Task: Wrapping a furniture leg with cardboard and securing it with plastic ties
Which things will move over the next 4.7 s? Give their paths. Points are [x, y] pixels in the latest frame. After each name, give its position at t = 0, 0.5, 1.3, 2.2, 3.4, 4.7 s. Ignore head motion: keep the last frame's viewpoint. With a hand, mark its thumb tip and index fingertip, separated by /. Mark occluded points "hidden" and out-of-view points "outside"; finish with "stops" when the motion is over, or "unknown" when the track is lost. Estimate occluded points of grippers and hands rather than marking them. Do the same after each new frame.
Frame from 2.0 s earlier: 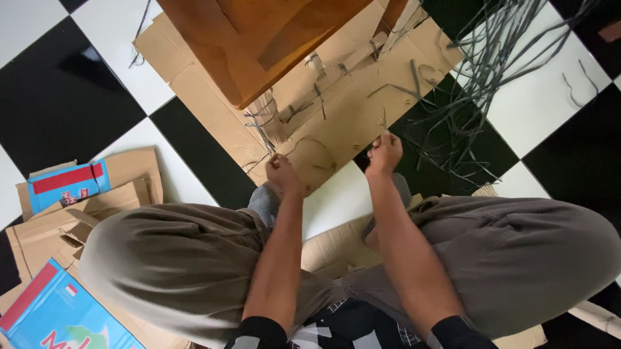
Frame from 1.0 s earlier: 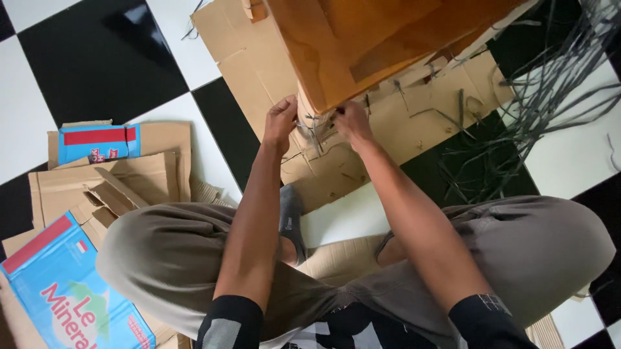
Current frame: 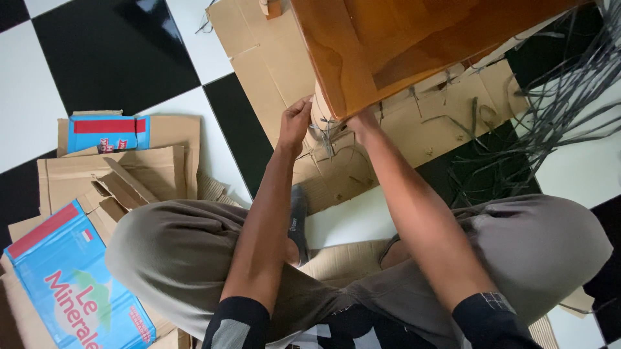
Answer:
thin dark plastic tie: [327, 120] [317, 116] [320, 132] [319, 141] [322, 139] [316, 138]
left hand: [312, 99]/[318, 97] [301, 111]/[299, 105] [304, 136]/[301, 137] [320, 142]/[319, 144] [325, 145]/[323, 144] [310, 144]/[307, 136]
right hand: [356, 119]/[356, 125] [345, 112]/[347, 119] [342, 133]/[339, 134] [319, 160]/[318, 161] [317, 137]/[324, 134] [324, 144]/[324, 142]

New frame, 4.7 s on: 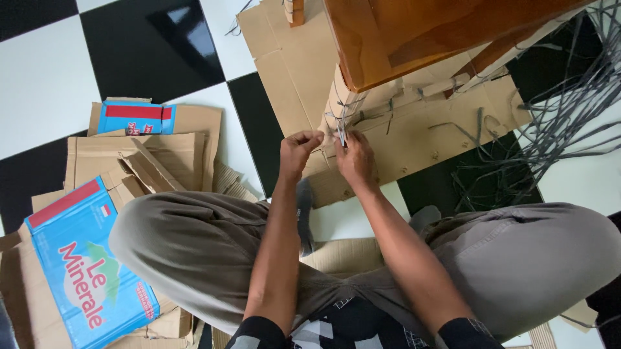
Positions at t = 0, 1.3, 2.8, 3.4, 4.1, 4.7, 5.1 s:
left hand: [323, 140]/[321, 133] [329, 143]/[328, 132] [313, 128]/[312, 129] [323, 141]/[326, 138] [329, 132]/[328, 137] stops

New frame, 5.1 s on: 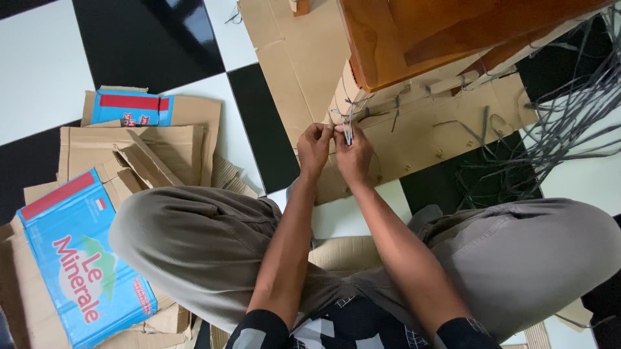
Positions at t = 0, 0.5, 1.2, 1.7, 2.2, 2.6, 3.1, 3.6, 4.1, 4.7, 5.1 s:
left hand: [328, 127]/[331, 134] [327, 127]/[330, 133] [328, 128]/[330, 134] [328, 130]/[330, 131] [332, 133]/[332, 130] [325, 127]/[328, 128] [318, 119]/[321, 121] [323, 117]/[325, 121] [322, 115]/[325, 120] [332, 159]/[332, 160] [337, 170]/[335, 169]
right hand: [337, 134]/[336, 132] [335, 134]/[333, 131] [335, 135]/[335, 132] [335, 133]/[334, 129] [337, 135]/[336, 133] [338, 133]/[340, 130] [348, 135]/[346, 134] [343, 137]/[345, 138] [340, 144]/[345, 145] [361, 169]/[361, 165] [369, 178]/[372, 167]

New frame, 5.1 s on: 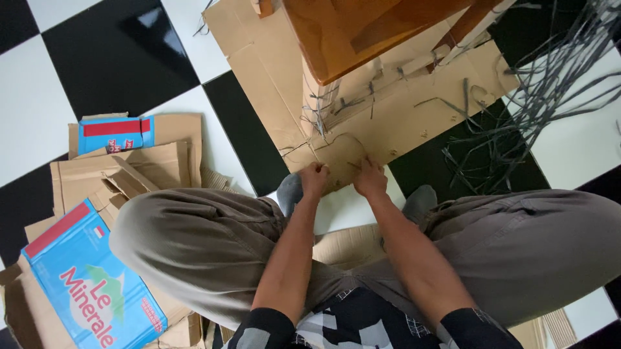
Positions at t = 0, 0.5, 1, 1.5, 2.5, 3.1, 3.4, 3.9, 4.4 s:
thin dark plastic tie: [346, 134] [338, 169] [337, 165] [336, 169] [334, 155] [333, 148] [327, 133] [316, 144] [314, 144]
left hand: [326, 166]/[324, 166] [335, 163]/[335, 164] [324, 161]/[322, 160] [330, 165]/[328, 164] [302, 146]/[305, 151] [287, 129]/[290, 132] [291, 112]/[297, 117] [296, 109]/[308, 119] [287, 128]/[288, 119]
right hand: [357, 171]/[360, 159] [343, 167]/[344, 167] [353, 167]/[356, 171] [338, 166]/[341, 166] [359, 161]/[359, 163] [379, 150]/[378, 152] [367, 137]/[365, 138] [332, 140]/[335, 138] [346, 145]/[345, 144]

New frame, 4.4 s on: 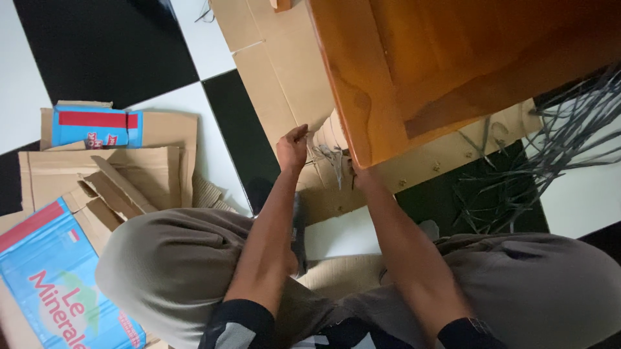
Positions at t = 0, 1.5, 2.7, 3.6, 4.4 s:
left hand: [304, 137]/[307, 127] [315, 167]/[314, 163] [320, 169]/[319, 164] [317, 166]/[316, 160] [315, 152]/[317, 156]
right hand: [356, 157]/[354, 155] [339, 174]/[339, 173] [329, 167]/[331, 168] [324, 161]/[330, 157] [321, 162]/[326, 161]

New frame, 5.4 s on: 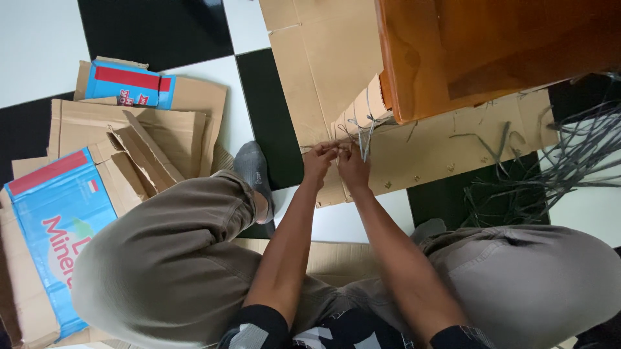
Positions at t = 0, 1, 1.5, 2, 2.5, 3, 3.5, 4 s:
left hand: [336, 150]/[335, 145] [325, 137]/[325, 141] [322, 137]/[320, 138] [326, 141]/[324, 144] [319, 133]/[316, 134] [335, 144]/[334, 147] [336, 150]/[335, 149] [339, 155]/[338, 149]
right hand: [342, 153]/[346, 148] [345, 153]/[348, 150] [346, 152]/[350, 149] [346, 153]/[347, 150] [343, 154]/[344, 149] [335, 167]/[335, 162] [341, 151]/[347, 151] [339, 144]/[352, 144]

